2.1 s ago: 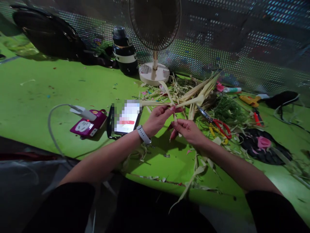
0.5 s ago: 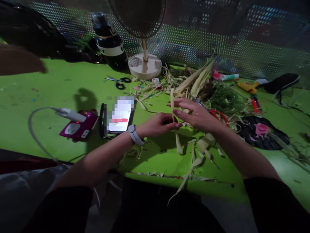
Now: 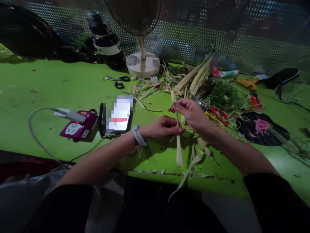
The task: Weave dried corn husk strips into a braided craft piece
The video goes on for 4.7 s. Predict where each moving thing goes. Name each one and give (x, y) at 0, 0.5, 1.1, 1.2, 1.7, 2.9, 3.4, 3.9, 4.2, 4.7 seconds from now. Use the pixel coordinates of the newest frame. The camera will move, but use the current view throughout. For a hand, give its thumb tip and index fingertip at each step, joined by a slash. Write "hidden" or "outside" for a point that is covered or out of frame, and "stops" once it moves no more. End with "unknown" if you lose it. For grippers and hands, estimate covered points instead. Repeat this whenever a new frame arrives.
woven corn husk strips: (178, 128) (172, 114) (171, 114) (171, 111) (166, 101) (157, 92) (165, 99) (157, 95) (158, 93) (167, 102)
left hand: (187, 132)/(181, 137) (177, 118)/(175, 121) (174, 111)/(173, 118) (170, 103)/(174, 113) (166, 100)/(166, 100) (162, 97)/(157, 89) (163, 98)/(165, 97) (157, 93)/(157, 93) (160, 93)/(158, 89) (168, 104)/(172, 98)
right hand: (171, 103)/(172, 111) (175, 107)/(181, 115) (177, 101)/(189, 109) (187, 88)/(189, 98) (172, 107)/(177, 112) (164, 114)/(164, 120) (172, 108)/(173, 109) (164, 121)/(163, 123) (166, 116)/(168, 117) (179, 97)/(179, 100)

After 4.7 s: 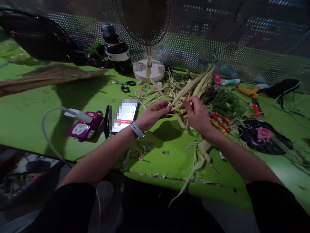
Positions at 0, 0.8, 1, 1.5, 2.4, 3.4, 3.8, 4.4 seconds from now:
woven corn husk strips: (171, 107) (164, 105) (171, 111) (175, 108) (163, 103) (170, 107) (172, 110) (175, 111)
left hand: (172, 109)/(176, 103) (169, 107)/(166, 103) (171, 116)/(171, 115) (174, 111)/(173, 106) (167, 105)/(164, 102) (173, 108)/(168, 107) (176, 114)/(168, 109) (173, 116)/(170, 111)
right hand: (182, 102)/(182, 105) (173, 117)/(171, 117) (176, 114)/(174, 114) (179, 108)/(178, 111) (177, 117)/(172, 116) (181, 110)/(179, 107) (173, 113)/(179, 117) (174, 112)/(178, 113)

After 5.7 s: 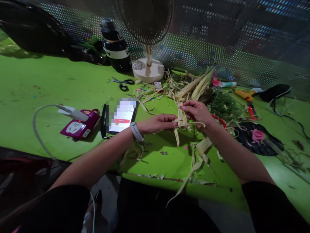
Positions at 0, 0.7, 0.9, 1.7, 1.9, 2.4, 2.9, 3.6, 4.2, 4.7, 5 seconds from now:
woven corn husk strips: (179, 122) (182, 128) (181, 121) (181, 128) (183, 134) (162, 101) (164, 102) (166, 105) (161, 104) (174, 117) (177, 122)
left hand: (180, 127)/(178, 130) (189, 129)/(186, 140) (185, 121)/(183, 131) (187, 134)/(183, 136) (189, 141)/(188, 145) (167, 97)/(168, 103) (171, 99)/(169, 106) (173, 106)/(171, 108) (166, 104)/(164, 107) (179, 125)/(176, 128) (182, 130)/(179, 134)
right hand: (180, 107)/(182, 108) (173, 111)/(176, 117) (177, 106)/(176, 112) (185, 109)/(182, 111) (178, 121)/(178, 120) (178, 108)/(179, 116) (163, 113)/(165, 124) (175, 105)/(178, 115) (169, 117)/(176, 124) (173, 114)/(171, 114) (174, 112)/(173, 115)

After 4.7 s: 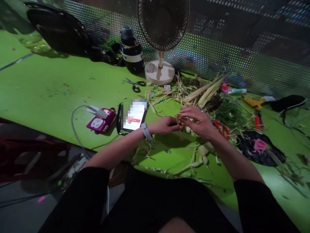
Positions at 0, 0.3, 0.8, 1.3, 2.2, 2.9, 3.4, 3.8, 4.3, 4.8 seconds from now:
woven corn husk strips: (180, 122) (182, 128) (185, 132) (187, 130) (186, 133) (183, 125) (180, 119) (180, 113) (179, 119) (183, 125)
left hand: (184, 129)/(181, 131) (186, 135)/(183, 137) (188, 138)/(185, 137) (189, 136)/(185, 135) (190, 136)/(183, 138) (186, 122)/(183, 127) (185, 118)/(180, 124) (183, 116)/(184, 117) (184, 122)/(181, 119) (187, 127)/(183, 129)
right hand: (179, 120)/(177, 119) (180, 119)/(179, 122) (189, 128)/(187, 130) (191, 126)/(189, 127) (197, 121)/(193, 125) (202, 116)/(199, 119) (185, 126)/(188, 131) (205, 115)/(192, 126) (173, 133)/(175, 139) (194, 120)/(196, 134)

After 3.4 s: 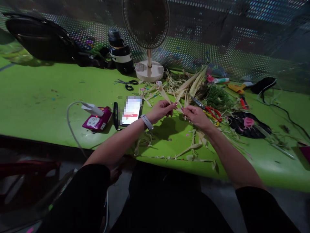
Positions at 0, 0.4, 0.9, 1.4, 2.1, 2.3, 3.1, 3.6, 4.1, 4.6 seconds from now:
woven corn husk strips: (175, 106) (174, 99) (173, 105) (179, 110) (175, 106) (173, 105) (184, 118) (177, 106) (173, 102) (169, 99)
left hand: (179, 104)/(176, 111) (177, 100)/(178, 102) (179, 106)/(175, 105) (182, 110)/(179, 114) (181, 109)/(178, 111) (179, 107)/(176, 110) (185, 126)/(180, 128) (177, 101)/(183, 106) (176, 99)/(175, 102) (172, 97)/(171, 100)
right hand: (180, 109)/(183, 116) (196, 96)/(187, 110) (170, 118)/(173, 124) (188, 102)/(192, 116) (180, 108)/(179, 119) (175, 114)/(176, 123) (180, 110)/(189, 118) (191, 102)/(194, 112) (171, 112)/(173, 123) (176, 112)/(177, 119)

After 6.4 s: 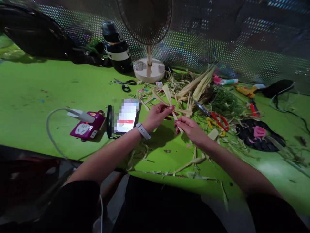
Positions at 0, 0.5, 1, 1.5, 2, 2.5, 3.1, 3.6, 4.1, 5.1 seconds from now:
woven corn husk strips: (172, 109) (175, 104) (173, 104) (169, 106) (175, 112) (176, 113) (172, 110) (179, 114) stops
left hand: (177, 107)/(174, 111) (177, 107)/(172, 115) (173, 105)/(174, 107) (175, 107)/(174, 105) (175, 116)/(178, 112) (181, 121)/(180, 112) (176, 112)/(173, 110) (176, 123)/(182, 118) (181, 115)/(178, 110) (176, 116)/(176, 114)
right hand: (175, 121)/(175, 126) (183, 118)/(180, 120) (182, 120)/(180, 120) (177, 125)/(176, 123) (184, 115)/(185, 116) (184, 113)/(184, 115) (181, 119)/(179, 119) (183, 114)/(185, 117) (182, 113)/(184, 113) (181, 119)/(178, 119)

